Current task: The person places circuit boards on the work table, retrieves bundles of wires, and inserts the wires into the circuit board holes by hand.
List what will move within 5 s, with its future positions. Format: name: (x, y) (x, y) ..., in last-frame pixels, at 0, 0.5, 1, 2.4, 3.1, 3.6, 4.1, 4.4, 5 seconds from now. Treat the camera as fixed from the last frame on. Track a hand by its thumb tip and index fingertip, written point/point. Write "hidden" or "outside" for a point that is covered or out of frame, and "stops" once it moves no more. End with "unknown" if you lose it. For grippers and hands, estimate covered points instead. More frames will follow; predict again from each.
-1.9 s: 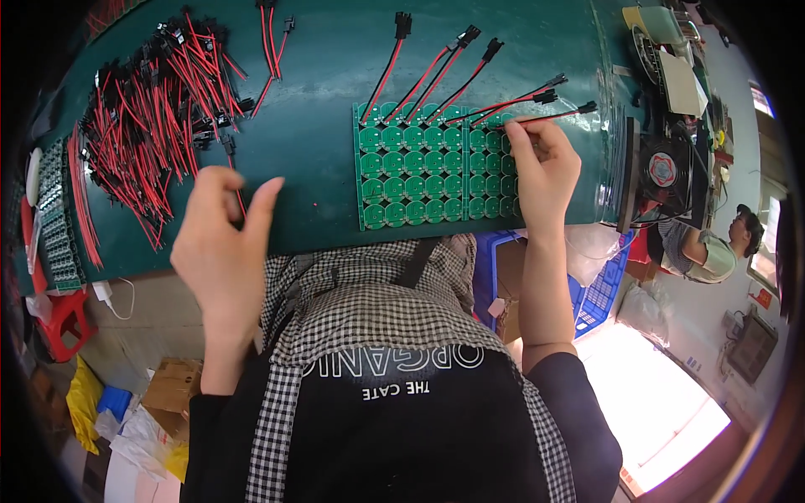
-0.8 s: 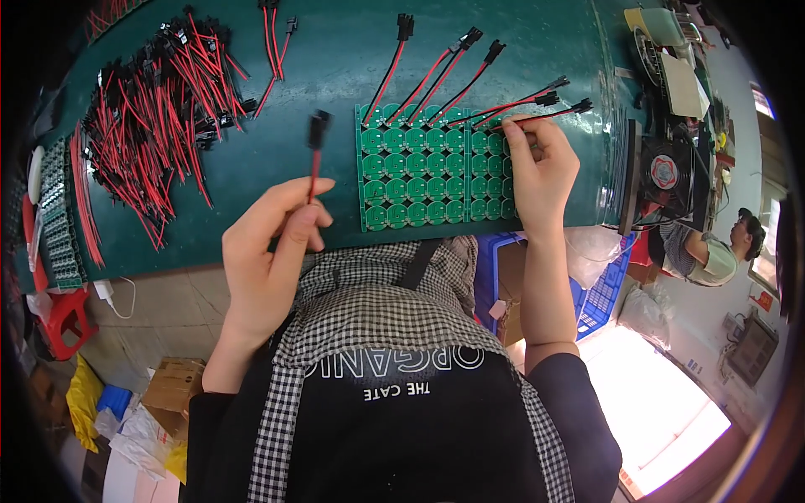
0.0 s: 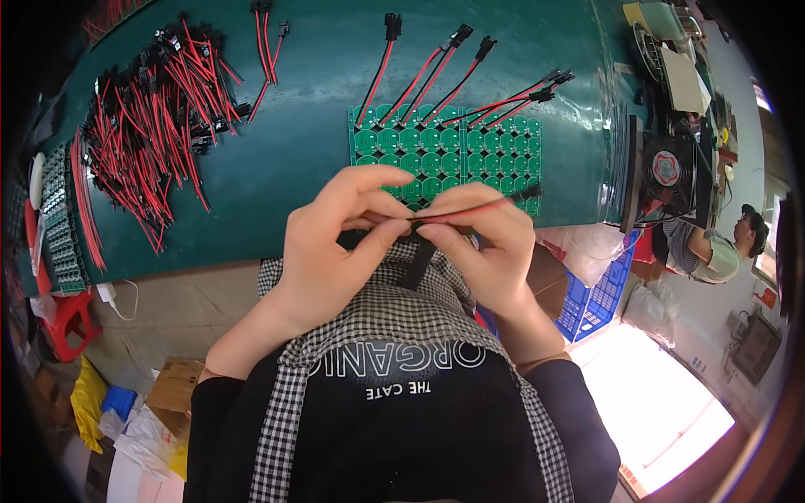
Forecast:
red-black wire with plug: (478, 207) (560, 120) (561, 119) (537, 105) stops
red-black wire with plug: (272, 69) (274, 63) (273, 55) (517, 251) (568, 118) (568, 124) (565, 116) (551, 104) (551, 104)
red-black wire with plug: (260, 43) (260, 43) (260, 43) (260, 43) (269, 37) (252, 38) (249, 103) (492, 174) (584, 134)
left hand: (399, 221)/(402, 173) (263, 99)/(242, 91) (250, 109)/(246, 115) (440, 264)/(443, 264) (250, 77)/(234, 80) (229, 80)/(234, 84) (263, 152)/(270, 120) (413, 202)/(431, 177) (427, 203)/(437, 163)
right hand: (420, 233)/(429, 218) (520, 127)/(522, 125) (520, 128)/(523, 124) (458, 276)/(458, 257) (528, 129)/(532, 126) (527, 128)/(531, 122) (521, 131)/(529, 128) (525, 148)/(531, 150) (532, 147)/(534, 148)

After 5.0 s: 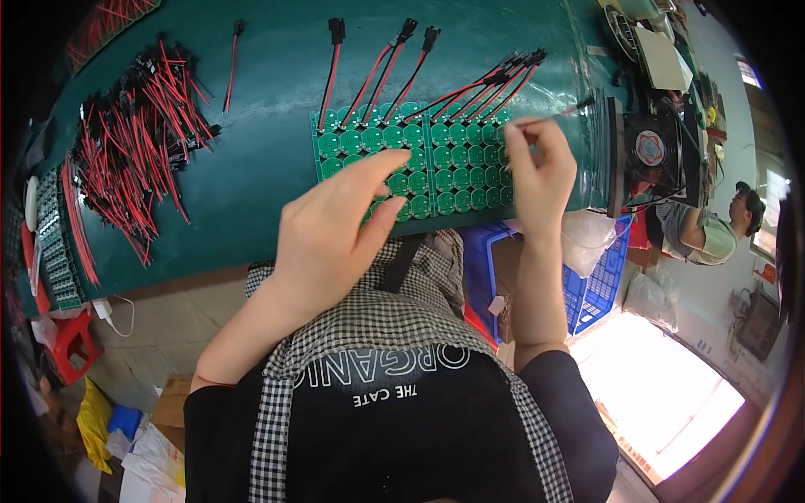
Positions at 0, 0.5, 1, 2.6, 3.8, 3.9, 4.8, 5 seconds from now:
red-black wire with plug: (553, 116) (550, 101) (539, 92) (523, 94) stops
bundle of red wires: (76, 224) (76, 224) (76, 224) (76, 224) (75, 191) (79, 175) (74, 205) (69, 205)
left hand: (394, 200)/(398, 159) (370, 199)/(375, 176) (379, 213)/(383, 186) (341, 227)/(337, 183) (87, 203)/(86, 202) (88, 196)/(86, 192) (62, 220)/(62, 213) (64, 219)/(63, 205)
right hand: (503, 136)/(505, 137) (512, 118)/(515, 119) (509, 116)/(513, 115) (416, 89)/(424, 96) (602, 139)/(610, 141) (602, 146)/(612, 145) (596, 136)/(601, 144) (599, 137)/(603, 143)

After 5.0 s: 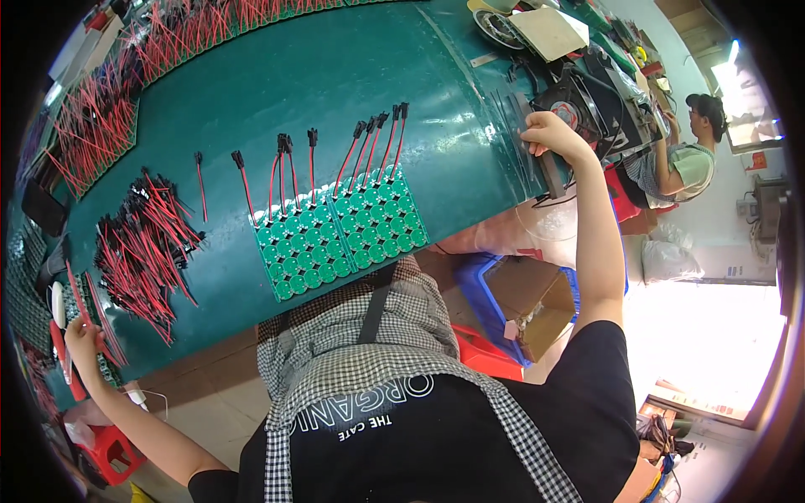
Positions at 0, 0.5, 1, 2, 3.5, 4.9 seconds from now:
bundle of red wires: (92, 316) (101, 286) (158, 250) (163, 222) (218, 179) (239, 168)
bundle of black wires: (526, 141) (523, 117) (509, 152) (458, 168) (362, 167) (370, 164)
left hand: (89, 328)/(85, 316) (118, 286)/(114, 272) (200, 248)/(196, 241) (255, 243)/(250, 235) (258, 238)/(250, 230) (271, 234)/(261, 229)
right hand: (521, 134)/(527, 138) (517, 120)/(512, 124) (489, 161)/(487, 154) (391, 199)/(392, 188) (293, 230)/(292, 217) (302, 219)/(301, 211)

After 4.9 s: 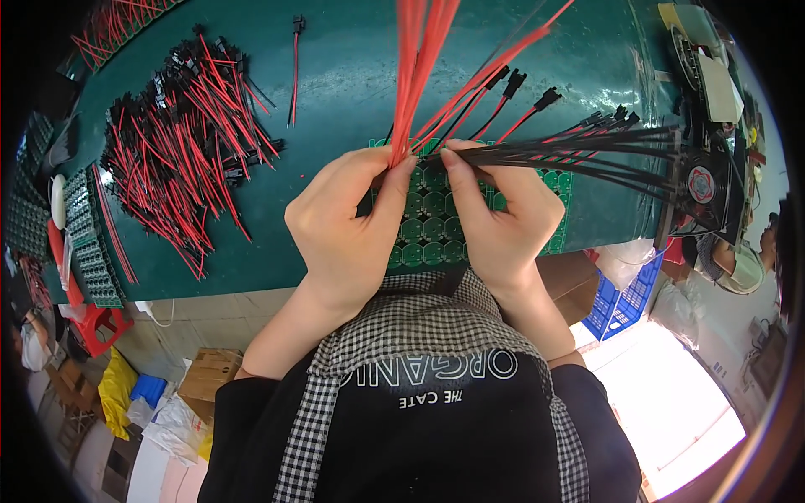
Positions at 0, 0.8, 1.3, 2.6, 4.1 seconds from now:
bundle of red wires: (418, 69) (365, 87) (375, 94) (404, 69) (470, 80)
bundle of black wires: (572, 151) (584, 142) (581, 159) (592, 148) (613, 158)
left hand: (402, 164)/(390, 153) (411, 172)/(406, 153) (420, 169)/(414, 154) (433, 161)/(429, 144) (459, 167)/(454, 147)
right hand: (449, 161)/(457, 152) (473, 162)/(480, 147) (466, 160)/(475, 151) (480, 162)/(491, 153) (502, 165)/(511, 156)

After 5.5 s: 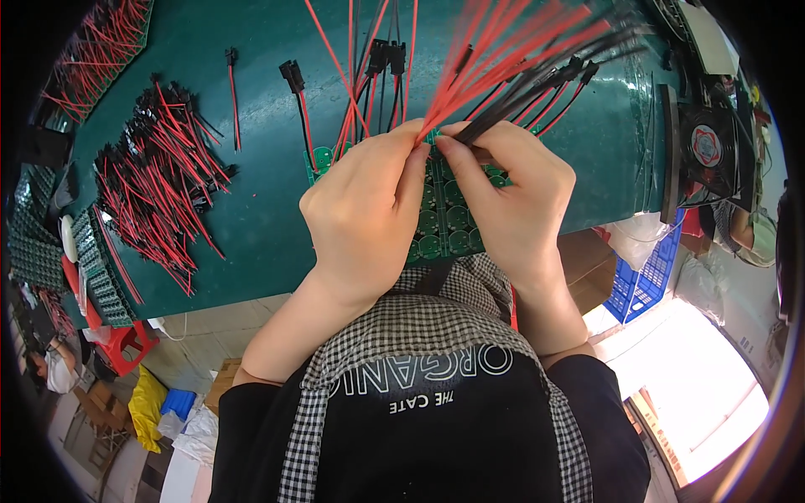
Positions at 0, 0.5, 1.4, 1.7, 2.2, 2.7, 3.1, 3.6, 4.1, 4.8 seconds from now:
bundle of red wires: (491, 65) (407, 65) (422, 73) (467, 83) (486, 81) (503, 78) (491, 64) (415, 73) (418, 74) (489, 68)
bundle of black wires: (541, 83) (563, 86) (609, 135) (607, 157) (609, 145) (598, 118) (541, 69) (607, 115) (621, 136) (521, 77)
left hand: (417, 151)/(408, 126) (408, 152)/(403, 128) (433, 151)/(428, 131) (435, 152)/(430, 132) (439, 149)/(432, 130) (440, 149)/(436, 129) (449, 145)/(450, 120) (460, 151)/(450, 138) stops
right hand: (450, 144)/(458, 136) (469, 147)/(475, 134) (493, 141)/(495, 123) (500, 159)/(505, 152) (489, 154)/(497, 142) (487, 144)/(489, 130) (481, 143)/(487, 128) (512, 148)/(515, 130) (508, 145)/(519, 143) (484, 142)/(493, 132)

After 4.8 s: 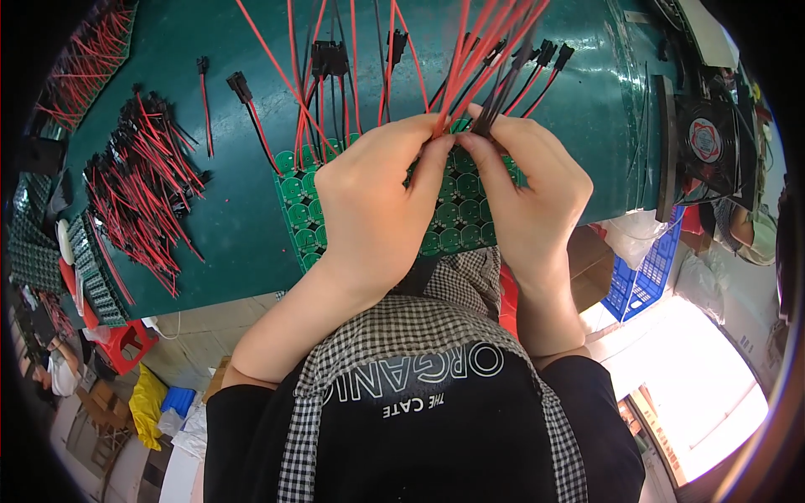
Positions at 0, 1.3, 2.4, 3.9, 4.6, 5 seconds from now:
bundle of red wires: (475, 60) (382, 83) (433, 65) (441, 68) (370, 83) (365, 72)
bundle of black wires: (509, 69) (597, 119) (542, 94) (551, 92) (614, 126) (613, 123)
left hand: (443, 142)/(438, 128) (444, 148)/(437, 130) (427, 140)/(426, 118) (440, 140)/(435, 93) (457, 151)/(451, 135) (457, 150)/(452, 136)
right hand: (471, 137)/(481, 126) (480, 134)/(493, 131) (468, 134)/(478, 123) (480, 136)/(493, 122) (506, 133)/(515, 129) (501, 129)/(505, 120)

